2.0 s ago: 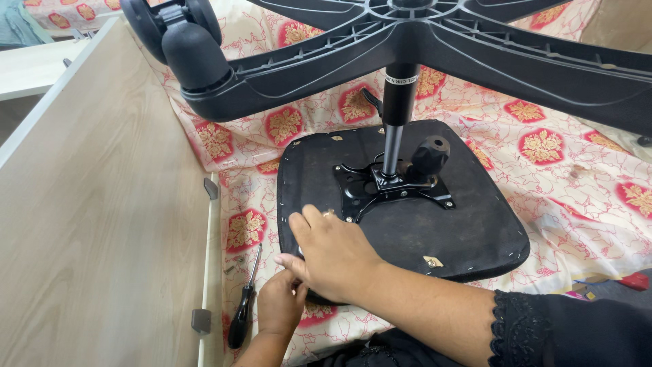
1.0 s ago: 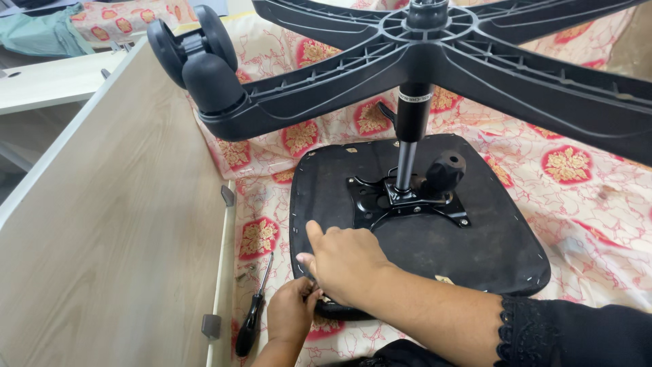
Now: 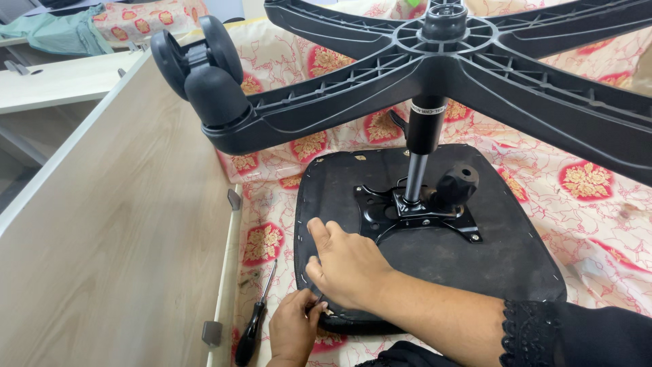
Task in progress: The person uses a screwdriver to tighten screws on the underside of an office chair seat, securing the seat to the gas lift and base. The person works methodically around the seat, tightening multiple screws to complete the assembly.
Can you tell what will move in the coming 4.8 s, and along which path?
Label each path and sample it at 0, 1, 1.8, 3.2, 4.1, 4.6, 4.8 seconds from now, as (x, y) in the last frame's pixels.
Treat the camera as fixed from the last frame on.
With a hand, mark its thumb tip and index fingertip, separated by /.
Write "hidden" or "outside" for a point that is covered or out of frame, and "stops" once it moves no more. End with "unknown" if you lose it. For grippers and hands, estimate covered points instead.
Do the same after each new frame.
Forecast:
black screwdriver with pale grey end cap: (317, 291) hidden hidden (311, 279) (297, 283) (311, 275) (315, 274)
right hand: (312, 265)/(315, 232) (301, 281)/(317, 257) (303, 306)/(302, 286) (305, 284)/(298, 270) (306, 287)/(286, 271) (300, 290)/(307, 264) (308, 285)/(311, 264)

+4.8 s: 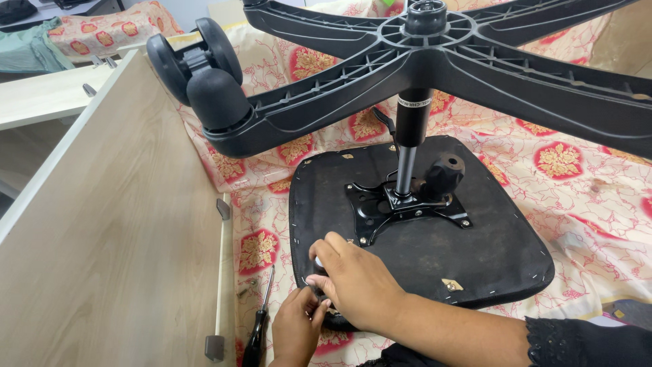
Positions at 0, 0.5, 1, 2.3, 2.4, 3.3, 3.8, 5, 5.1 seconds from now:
black screwdriver with pale grey end cap: (319, 269) hidden hidden hidden (304, 277) (309, 281) (313, 277) (305, 275) (311, 275)
left hand: (327, 304)/(313, 307) (323, 305)/(318, 303) (325, 307)/(318, 302) (328, 323)/(303, 290) (328, 328)/(304, 287) (314, 344)/(306, 292) stops
right hand: (314, 281)/(314, 260) (308, 292)/(315, 264) (321, 304)/(316, 292) (304, 288)/(300, 277) (309, 284)/(301, 274) (318, 287)/(302, 274) (312, 281)/(308, 269) (306, 289)/(306, 273) (307, 283)/(306, 267)

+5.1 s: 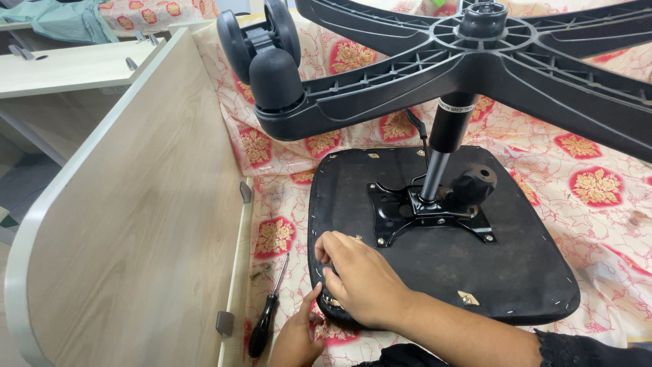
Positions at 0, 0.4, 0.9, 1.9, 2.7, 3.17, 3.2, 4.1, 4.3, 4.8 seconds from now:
black screwdriver with pale grey end cap: (330, 268) (335, 277) (322, 298) (322, 281) (329, 275) hidden hidden hidden hidden (315, 270)
left hand: (319, 343)/(317, 285) (320, 343)/(317, 285) (317, 343)/(316, 288) (316, 344)/(318, 287) (310, 343)/(318, 293) (312, 344)/(327, 294) (313, 345)/(327, 294) (316, 351)/(325, 298) stops
right hand: (325, 276)/(326, 260) (323, 278)/(330, 255) (326, 294)/(314, 281) (324, 291)/(317, 272) (309, 286)/(325, 275) (314, 269)/(336, 250) (314, 271)/(333, 253) (311, 266)/(316, 235) (319, 276)/(323, 258) (316, 279)/(311, 272)

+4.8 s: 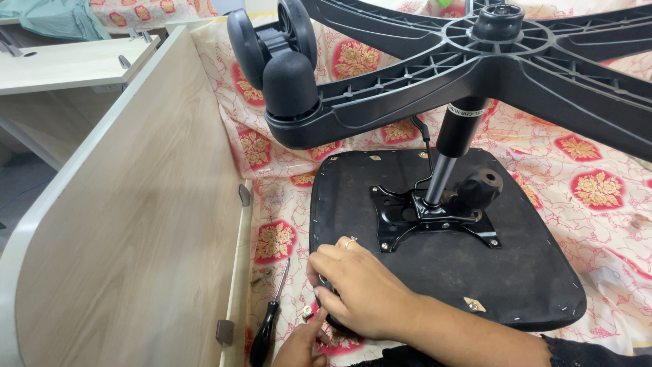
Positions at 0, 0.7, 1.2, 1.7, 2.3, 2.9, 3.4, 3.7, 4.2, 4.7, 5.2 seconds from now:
black screwdriver with pale grey end cap: (325, 282) (332, 292) (337, 300) (331, 287) (343, 293) (331, 283) (334, 284) (341, 277) (335, 279) (328, 282) (342, 274)
right hand: (327, 292)/(322, 284) (326, 289)/(318, 265) (340, 302)/(337, 298) (331, 294)/(327, 282) (336, 276)/(342, 261) (328, 294)/(327, 279) (332, 292)/(329, 276) (326, 279)/(323, 259) (337, 286)/(351, 256) (330, 288)/(323, 280) (334, 282)/(331, 268)

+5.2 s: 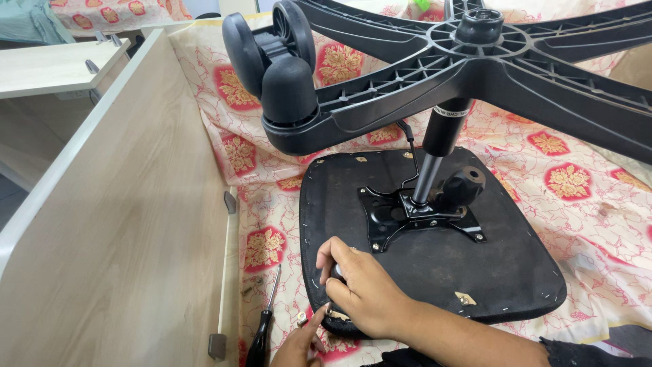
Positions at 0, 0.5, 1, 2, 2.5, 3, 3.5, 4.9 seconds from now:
black screwdriver with pale grey end cap: (337, 273) (337, 271) (327, 291) (327, 283) (328, 290) (328, 296) hidden (331, 292)
right hand: (330, 281)/(325, 267) (321, 268)/(319, 248) (319, 268)/(331, 255) (327, 296)/(323, 293) (321, 279)/(331, 260) (330, 309)/(326, 300) (326, 295)/(303, 289) (334, 303)/(332, 285)

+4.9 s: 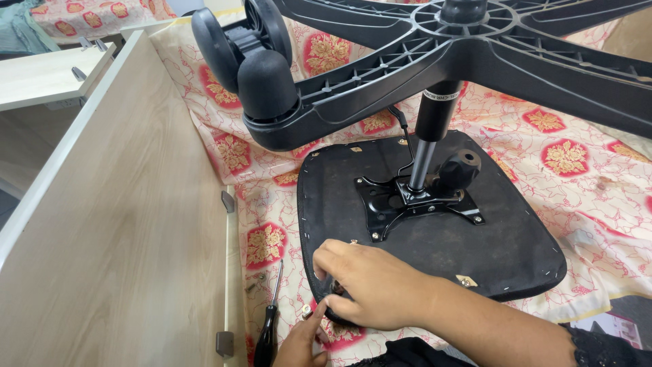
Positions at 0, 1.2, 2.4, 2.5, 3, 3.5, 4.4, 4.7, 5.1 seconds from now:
black screwdriver with pale grey end cap: (333, 286) (343, 269) (350, 293) (355, 301) (346, 312) (344, 312) (347, 275) (344, 279) (340, 284)
left hand: (323, 356)/(325, 298) (324, 355)/(326, 298) (336, 305)/(329, 300) (337, 309)/(329, 304) (329, 310)/(329, 307) (331, 311)/(327, 303) (334, 309)/(328, 308) (334, 303)/(329, 303) (343, 312)/(335, 296)
right hand: (336, 297)/(334, 279) (334, 277)/(338, 257) (345, 306)/(347, 296) (350, 314)/(352, 303) (341, 325)/(344, 318) (324, 317)/(333, 298) (349, 304)/(343, 282) (338, 296)/(330, 278) (338, 301)/(334, 282)

